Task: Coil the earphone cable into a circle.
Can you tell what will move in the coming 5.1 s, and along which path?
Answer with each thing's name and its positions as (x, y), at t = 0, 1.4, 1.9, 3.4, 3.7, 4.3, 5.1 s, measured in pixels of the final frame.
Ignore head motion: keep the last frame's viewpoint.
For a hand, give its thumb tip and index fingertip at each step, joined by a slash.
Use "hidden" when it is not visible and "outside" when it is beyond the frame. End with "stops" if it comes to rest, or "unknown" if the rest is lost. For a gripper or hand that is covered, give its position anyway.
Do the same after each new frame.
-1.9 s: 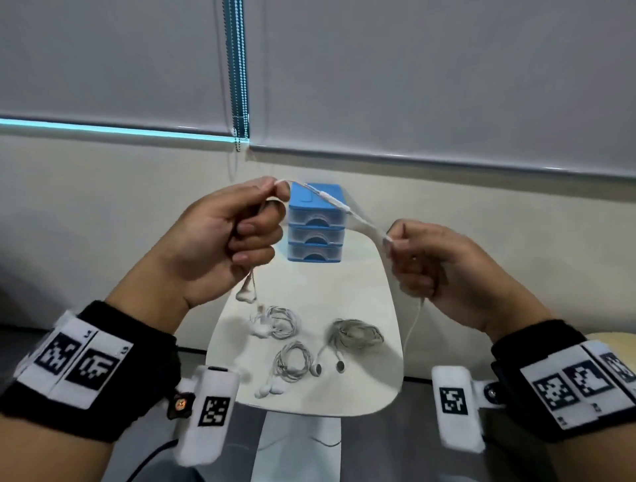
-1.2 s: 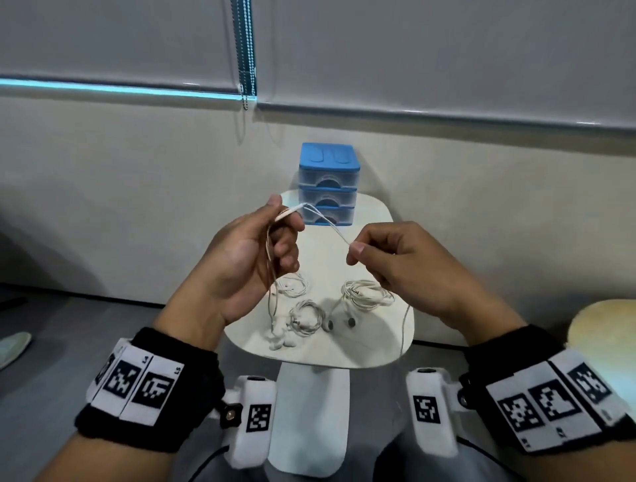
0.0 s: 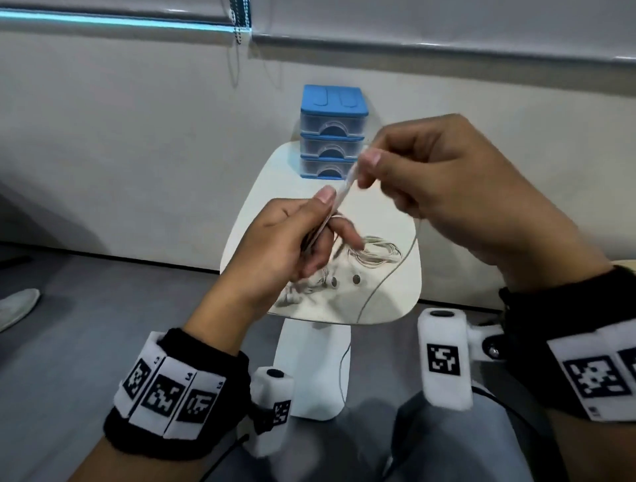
white earphones with inline remote: (338, 204) (326, 206) (313, 202) (319, 195) (308, 237) (331, 266) (339, 244)
left hand: (329, 189)/(353, 242) (325, 172)/(358, 226) (318, 181)/(337, 179) (320, 163)/(336, 161) (339, 131)/(351, 227) (342, 229)/(337, 233) (334, 219)/(332, 218)
right hand: (364, 159)/(369, 191) (373, 148)/(377, 179) (325, 249)/(340, 282) (335, 237)/(342, 244) (335, 243)/(321, 241) (337, 231)/(347, 253) (352, 226)/(345, 217)

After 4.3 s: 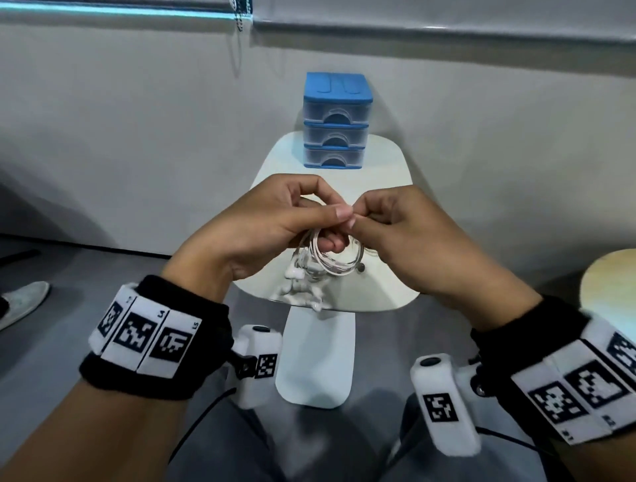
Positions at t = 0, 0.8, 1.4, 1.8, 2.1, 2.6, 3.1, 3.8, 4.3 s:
white earphones with inline remote: (336, 252) (344, 230) (344, 230) (350, 222) (343, 220) (338, 229) (353, 231) (337, 211) (340, 209)
left hand: (347, 214)/(342, 219) (338, 205)/(337, 203) (340, 199)/(359, 191) (347, 214)/(355, 181) (337, 211)/(345, 181) (340, 203)/(349, 199) (358, 210)/(367, 199) (340, 186)/(350, 178) (344, 187)/(355, 180)
right hand: (342, 217)/(352, 239) (357, 212)/(349, 203) (362, 225)/(363, 177) (363, 204)/(358, 170) (355, 201)/(354, 203) (354, 209)/(368, 226) (381, 215)/(379, 205) (374, 211)/(369, 192) (380, 216)/(374, 215)

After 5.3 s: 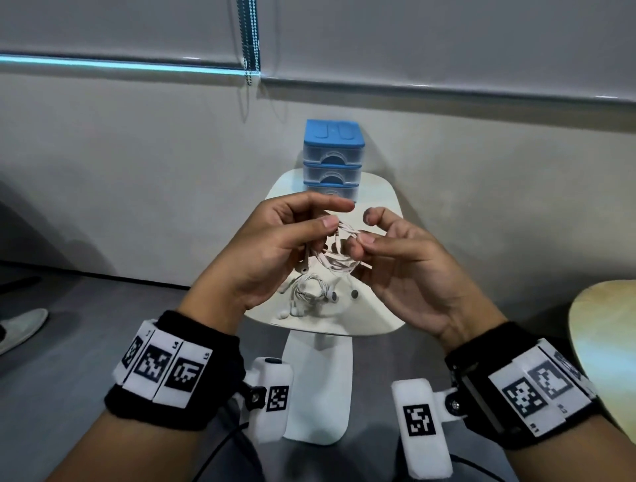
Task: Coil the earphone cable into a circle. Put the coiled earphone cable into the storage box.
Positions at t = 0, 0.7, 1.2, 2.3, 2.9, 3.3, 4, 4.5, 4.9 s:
white earphones with inline remote: (336, 248) (342, 224) (333, 212) (348, 220) (335, 237) stops
left hand: (335, 224)/(348, 208) (336, 200)/(350, 203) (334, 183)/(348, 177) (340, 213)/(338, 203) (336, 226)/(338, 222) (313, 165)/(310, 161) (300, 140)/(300, 157) (317, 147)/(312, 152) (323, 155)/(294, 161)
right hand: (360, 241)/(370, 217) (335, 235)/(345, 189) (345, 242)/(343, 199) (363, 223)/(363, 219) (350, 239)/(357, 237) (359, 171)/(366, 155) (346, 144)/(348, 147) (346, 147)/(348, 147) (353, 150)/(350, 148)

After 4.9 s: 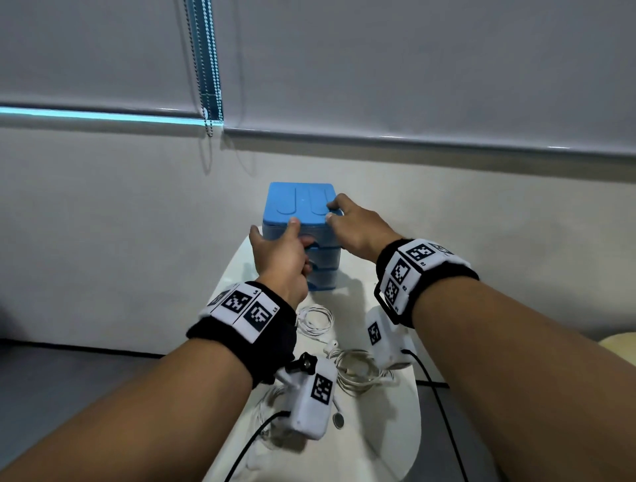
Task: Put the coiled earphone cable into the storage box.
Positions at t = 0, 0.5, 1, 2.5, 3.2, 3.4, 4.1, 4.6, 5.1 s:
off-white earphones with gray earbuds: (357, 371) (357, 371) (357, 371) (305, 236) (292, 192) (303, 242) (298, 250) (307, 236) hidden
blue three-drawer storage box: (304, 234) (303, 233) (294, 225) stops
clear plastic drawer: (304, 236) (306, 253) (299, 273) (299, 273) (299, 273) (299, 273) (299, 273) (301, 250) (299, 235)
left hand: (294, 221)/(260, 226) (275, 226)/(265, 204) (264, 238)/(276, 207) (260, 238)/(276, 206) (261, 240)/(278, 209) (261, 237)/(276, 207) (261, 234)/(274, 205) (262, 225)/(275, 209) (271, 229)/(265, 205)
right hand: (329, 214)/(327, 209) (326, 213)/(327, 209) (357, 225)/(354, 221) (325, 227)/(319, 222) (312, 177)/(305, 177) (324, 230)/(316, 229) (305, 228)/(317, 234) (315, 249)/(311, 204) (321, 236)/(317, 200)

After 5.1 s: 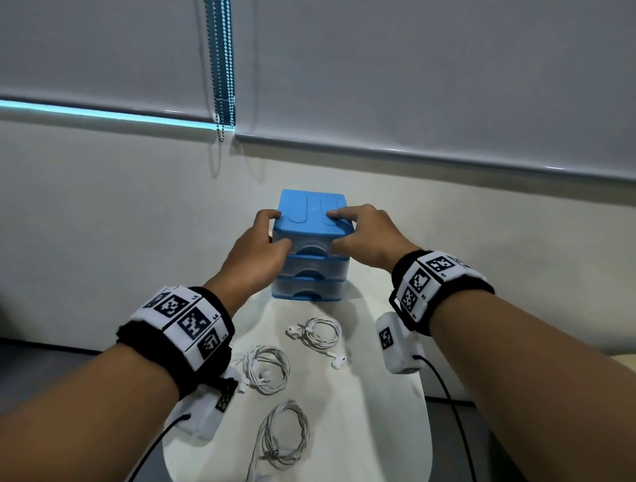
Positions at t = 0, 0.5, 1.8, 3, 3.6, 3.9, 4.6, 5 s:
light gray in-ear earphones: (283, 435) (283, 435) (283, 435) (294, 356) (307, 280) (310, 284) (309, 271) (323, 276)
clear plastic drawer: (313, 267) (318, 269) (295, 317) stops
left hand: (284, 238)/(279, 213) (299, 241)/(287, 239) (280, 279)/(282, 215) (277, 274)/(290, 220) stops
right hand: (333, 247)/(330, 211) (330, 246)/(330, 212) (336, 246)/(332, 212) (310, 319)/(314, 321) (324, 263)/(332, 257) (324, 264)/(333, 260) (320, 269)/(325, 264) (279, 358)/(267, 358)

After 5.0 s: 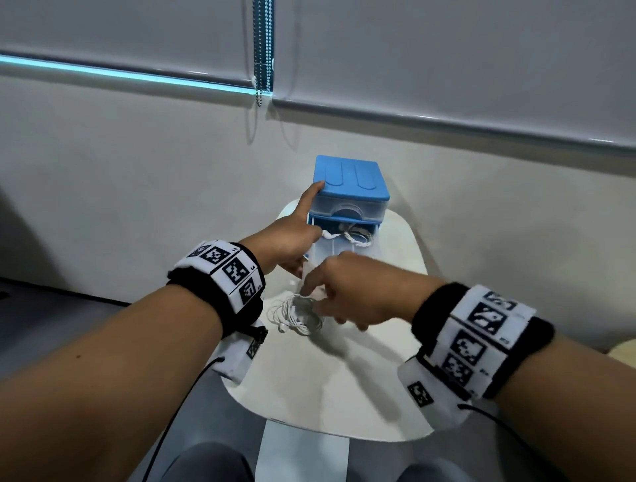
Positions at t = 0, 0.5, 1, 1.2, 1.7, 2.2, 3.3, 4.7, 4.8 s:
white earphones with inline remote: (356, 296) (356, 296) (356, 296) (356, 296) (356, 296) (356, 296) (356, 296) (366, 300) (366, 316)
white earphones: (294, 315) (299, 324) (339, 262) (355, 195) (356, 187) (346, 223) (350, 259) hidden hidden
clear plastic drawer: (340, 249) (340, 249) (340, 249) (340, 249) (340, 249) (340, 249) (343, 258) (340, 230) (340, 230)
left hand: (315, 231)/(328, 181) (314, 232)/(328, 181) (317, 233)/(327, 182) (319, 230)/(327, 182) (319, 230)/(328, 182) (319, 231)/(330, 182) (326, 189)/(328, 169) (352, 304)/(358, 304) (355, 316)/(360, 315)
right hand: (317, 304)/(305, 303) (315, 299)/(310, 302) (342, 235)/(353, 243) (362, 171)/(364, 179) (367, 170)/(370, 175) (360, 208)/(369, 211) (357, 273)/(365, 191) (365, 228)/(359, 188) (364, 229)/(359, 189)

